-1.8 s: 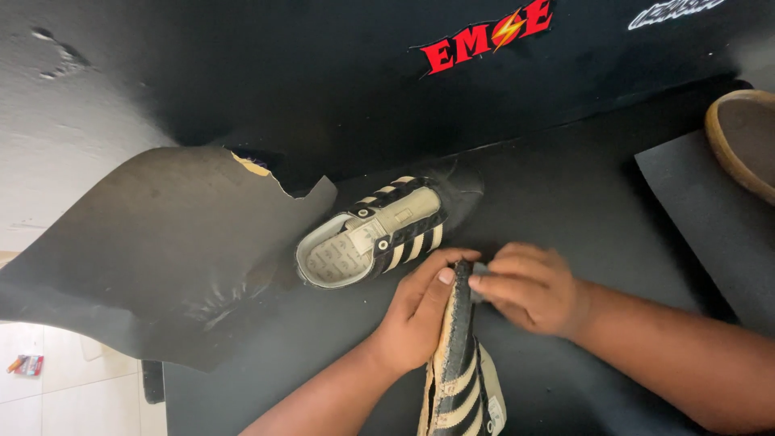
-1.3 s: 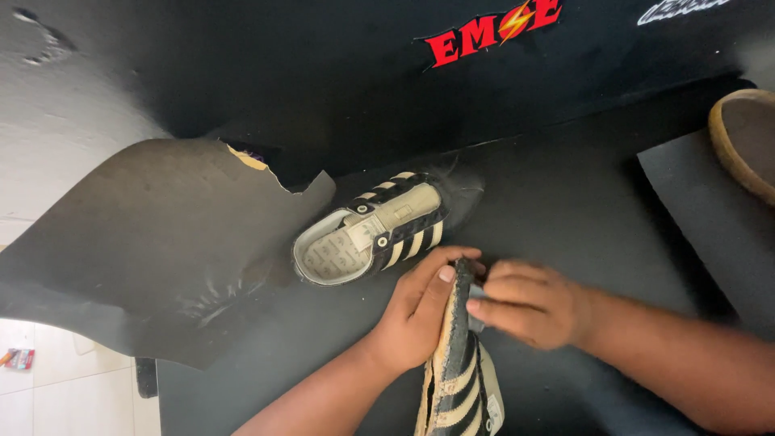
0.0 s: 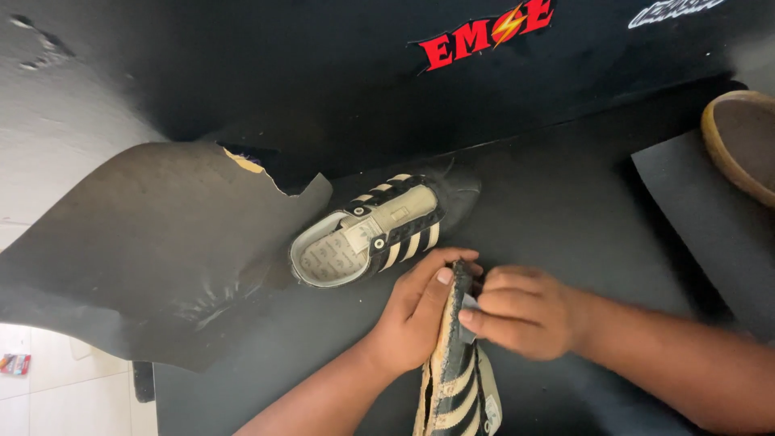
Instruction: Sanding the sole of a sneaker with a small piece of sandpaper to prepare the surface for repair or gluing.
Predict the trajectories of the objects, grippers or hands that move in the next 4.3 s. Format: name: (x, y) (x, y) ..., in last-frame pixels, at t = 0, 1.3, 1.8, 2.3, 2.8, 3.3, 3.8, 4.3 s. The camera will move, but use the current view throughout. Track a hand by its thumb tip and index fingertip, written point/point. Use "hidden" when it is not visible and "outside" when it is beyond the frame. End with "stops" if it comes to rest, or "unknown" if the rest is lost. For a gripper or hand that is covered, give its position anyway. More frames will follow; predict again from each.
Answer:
small piece of sandpaper: (469, 315) (468, 280) (467, 316) (467, 284) (465, 326) (465, 296) (464, 295) (464, 321)
right hand: (472, 320)/(467, 315) (481, 303)/(466, 287) (474, 321)/(465, 316) (480, 300)/(464, 285) (470, 326)/(464, 325) (486, 315)/(463, 296) (472, 309)/(462, 296) (472, 323)/(462, 320)

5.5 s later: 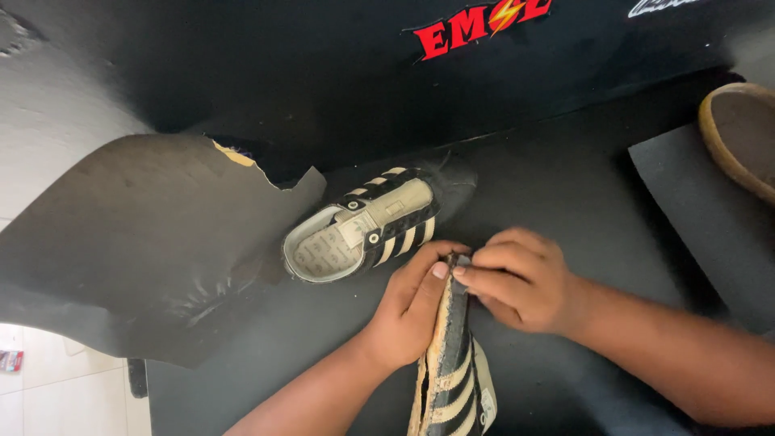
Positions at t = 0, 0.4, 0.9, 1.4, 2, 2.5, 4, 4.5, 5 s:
black sneaker with cream stripes: (449, 366) (449, 365) (447, 366) (446, 365) (444, 364) (445, 365) (473, 390) outside (439, 387)
small piece of sandpaper: (461, 272) (465, 275) (463, 326) (466, 278) (464, 309) (466, 277) (482, 215) (478, 216) (473, 218)
left hand: (442, 262)/(467, 254) (442, 264)/(468, 253) (440, 263)/(468, 253) (440, 263)/(466, 252) (440, 263)/(467, 251) (441, 263)/(466, 254) (479, 362)/(491, 306) outside/(505, 332) (457, 356)/(450, 300)
right hand: (473, 287)/(459, 272) (475, 294)/(463, 281) (474, 323)/(461, 326) (476, 287)/(465, 278) (478, 317)/(464, 313) (476, 293)/(464, 283) (497, 211)/(487, 221) (489, 212)/(483, 227) (485, 215)/(479, 226)

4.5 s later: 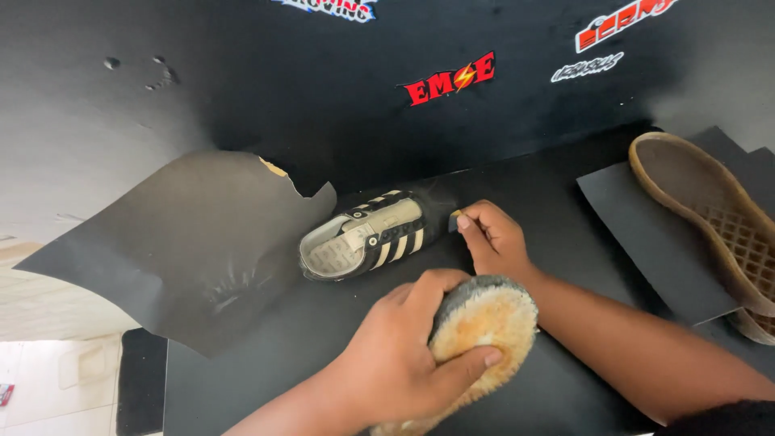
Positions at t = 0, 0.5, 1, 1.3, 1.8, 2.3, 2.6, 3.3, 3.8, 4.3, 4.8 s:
black sneaker with cream stripes: (460, 363) (418, 340) (464, 354) (460, 360) (412, 393) (405, 362) (397, 341) (394, 369) (382, 368) (400, 349) (398, 347)
small piece of sandpaper: (454, 222) (451, 224) (437, 238) (437, 236) (436, 236) (444, 240) (440, 249) (443, 236) (439, 267) (458, 304) (457, 299)
left hand: (495, 355)/(465, 283) (434, 317)/(428, 270) (472, 365)/(453, 296) (466, 376)/(460, 316) (461, 376)/(439, 297) (459, 339)/(440, 307) (437, 317)/(438, 300) (440, 320)/(455, 304) (438, 342)/(443, 326) (440, 331)/(460, 314) (438, 325)/(457, 314)
right hand: (462, 217)/(459, 232) (460, 221)/(456, 232) (445, 235)/(442, 239) (444, 235)/(440, 239) (444, 233)/(437, 235) (452, 236)/(446, 237) (451, 248)/(442, 243) (454, 232)/(449, 228) (451, 268)/(446, 262) (471, 308)/(459, 296) (470, 300)/(459, 292)

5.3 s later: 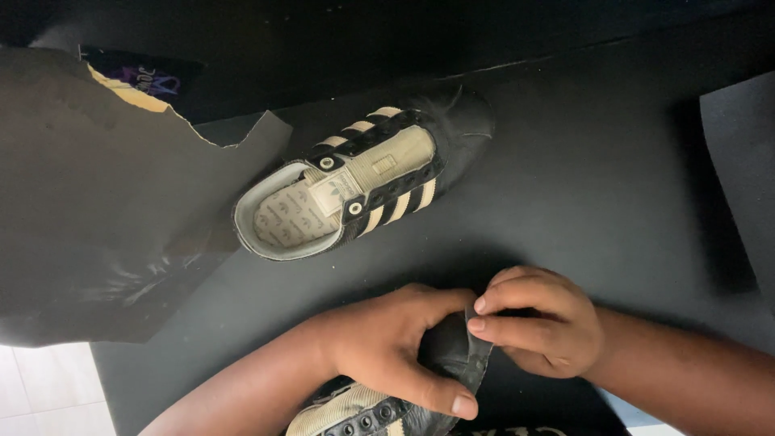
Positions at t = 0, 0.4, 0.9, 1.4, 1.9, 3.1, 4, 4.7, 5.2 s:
black sneaker with cream stripes: (402, 412) (403, 414) (405, 413) (407, 414) (407, 409) (413, 411) (417, 413) (417, 417) (417, 421)
small piece of sandpaper: (477, 332) (481, 349) (475, 315) (480, 331) (485, 311) (479, 289) (474, 297) (474, 293) (483, 323)
left hand: (468, 405)/(484, 339) (469, 411)/(486, 346) (473, 408)/(490, 334) (474, 407)/(486, 339) (474, 395)/(492, 327) (494, 370)/(489, 319) (495, 386)/(492, 316) (495, 389)/(497, 315) (500, 399)/(489, 327)
right hand: (494, 335)/(478, 325) (490, 342)/(484, 334) (493, 323)/(476, 307) (505, 348)/(482, 329) (500, 316)/(486, 304) (502, 320)/(489, 308) (501, 327)/(488, 320) (502, 320)/(485, 311) (510, 364)/(491, 347)

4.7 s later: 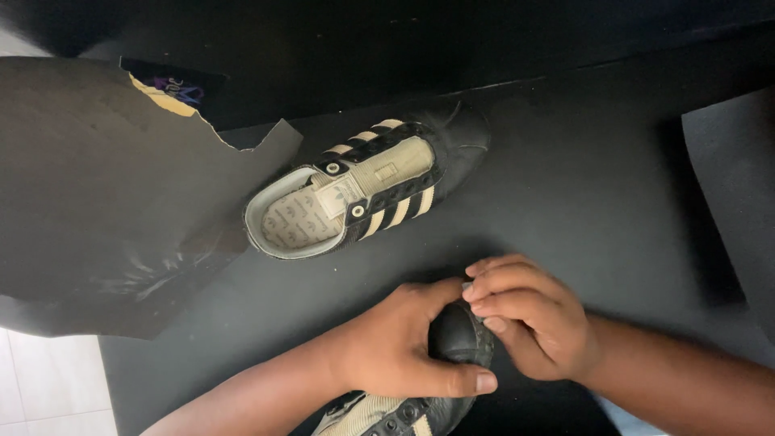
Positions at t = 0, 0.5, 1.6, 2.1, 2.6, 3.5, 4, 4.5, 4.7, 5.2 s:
small piece of sandpaper: (469, 291) (477, 319) (475, 304) (479, 320) (477, 301) (475, 322) (477, 312) (472, 303) (478, 328) (481, 310)
left hand: (486, 378)/(490, 312) (491, 389)/(483, 324) (487, 380)/(484, 321) (488, 390)/(482, 323) (487, 378)/(484, 316) (486, 384)/(477, 323) (486, 387)/(485, 320) (483, 380)/(475, 325) (485, 388)/(473, 331) (480, 386)/(470, 333)
right hand: (495, 317)/(479, 308) (502, 358)/(484, 342) (494, 340)/(480, 325) (498, 358)/(485, 346) (496, 334)/(485, 321) (496, 367)/(479, 346) (495, 355)/(482, 337) (493, 338)/(483, 326) (501, 372)/(485, 354) (499, 360)/(487, 343)

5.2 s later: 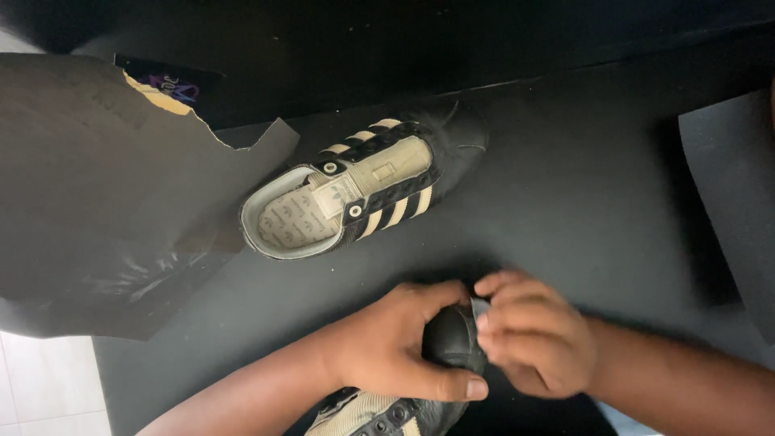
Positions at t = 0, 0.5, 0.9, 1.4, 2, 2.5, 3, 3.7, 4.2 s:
small piece of sandpaper: (480, 311) (479, 308) (468, 287) (478, 308) (476, 296) (469, 286) (477, 280) (475, 288) (470, 288)
left hand: (479, 387)/(469, 334) (477, 376)/(460, 331) (478, 376)/(482, 317) (476, 382)/(464, 334) (477, 379)/(466, 329) (477, 374)/(470, 325) (477, 378)/(466, 336) (469, 378)/(470, 330) (470, 378)/(473, 331)
right hand: (498, 361)/(486, 344) (499, 358)/(484, 343) (490, 317)/(477, 304) (499, 344)/(488, 334) (496, 337)/(490, 331) (490, 318)/(478, 305) (494, 281)/(475, 274) (490, 284)/(473, 280) (485, 288)/(469, 281)

